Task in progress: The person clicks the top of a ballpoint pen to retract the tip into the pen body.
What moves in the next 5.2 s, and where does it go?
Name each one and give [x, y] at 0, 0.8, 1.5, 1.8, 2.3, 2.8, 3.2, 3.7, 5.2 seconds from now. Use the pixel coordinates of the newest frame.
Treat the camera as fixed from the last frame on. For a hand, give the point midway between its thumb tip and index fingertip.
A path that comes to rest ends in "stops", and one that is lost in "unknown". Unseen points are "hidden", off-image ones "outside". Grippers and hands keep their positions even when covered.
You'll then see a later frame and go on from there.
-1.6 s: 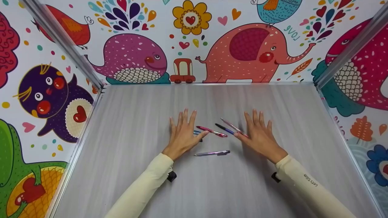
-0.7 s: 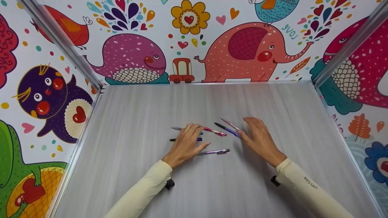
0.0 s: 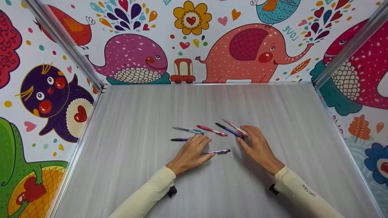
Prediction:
clear purple pen: [213, 152] [213, 152] [213, 152] [213, 152] [213, 152] [214, 152] [213, 152] [216, 151] [222, 149]
left hand: [212, 150] [214, 155] [211, 157] [211, 157] [211, 156] [211, 155] [210, 156] [212, 156] [220, 156]
right hand: [239, 136] [237, 141] [235, 146] [233, 148] [230, 150] [229, 152] [228, 153] [229, 152] [230, 145]

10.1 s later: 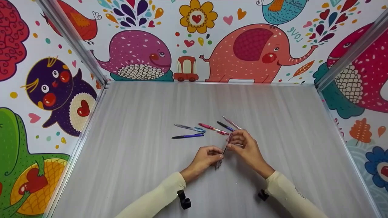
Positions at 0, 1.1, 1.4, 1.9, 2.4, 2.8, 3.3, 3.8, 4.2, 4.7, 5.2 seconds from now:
clear purple pen: [224, 151] [225, 150] [225, 150] [232, 147] [244, 143] [255, 137] [262, 135] [265, 138] [263, 138] stops
left hand: [223, 158] [218, 154] [218, 154] [214, 152] [207, 149] [198, 144] [189, 142] [184, 141] stops
right hand: [229, 143] [229, 155] [230, 155] [237, 153] [248, 149] [259, 144] [268, 143] stops

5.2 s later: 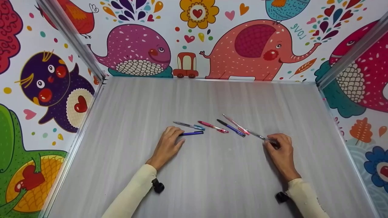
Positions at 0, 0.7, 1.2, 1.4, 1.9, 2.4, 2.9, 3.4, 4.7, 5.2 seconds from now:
blue pen with black grip: [188, 134] [188, 134] [189, 135] [190, 135] [199, 137] [206, 141] [213, 142] [217, 141] [221, 143] [221, 143]
left hand: [184, 139] [186, 137] [187, 138] [188, 139] [196, 142] [203, 146] [210, 147] [214, 147] [218, 149] [220, 150]
right hand: [266, 143] [259, 144] [257, 143] [256, 143] [247, 143] [241, 146] [235, 147] [232, 144] [229, 141] [226, 140]

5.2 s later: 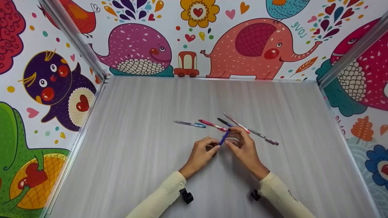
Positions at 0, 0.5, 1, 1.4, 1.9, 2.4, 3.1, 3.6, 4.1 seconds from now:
right hand: [227, 138] [226, 139] [225, 138] [225, 137] [227, 136] [227, 136] [231, 138] [229, 147] [229, 150]

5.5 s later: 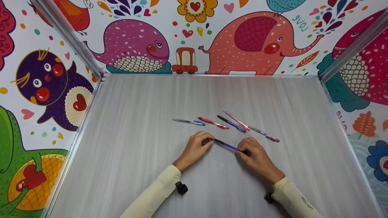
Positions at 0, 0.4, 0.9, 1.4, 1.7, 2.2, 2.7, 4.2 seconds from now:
left hand: [214, 144] [210, 142] [202, 138] [198, 134] [195, 131] [192, 129] stops

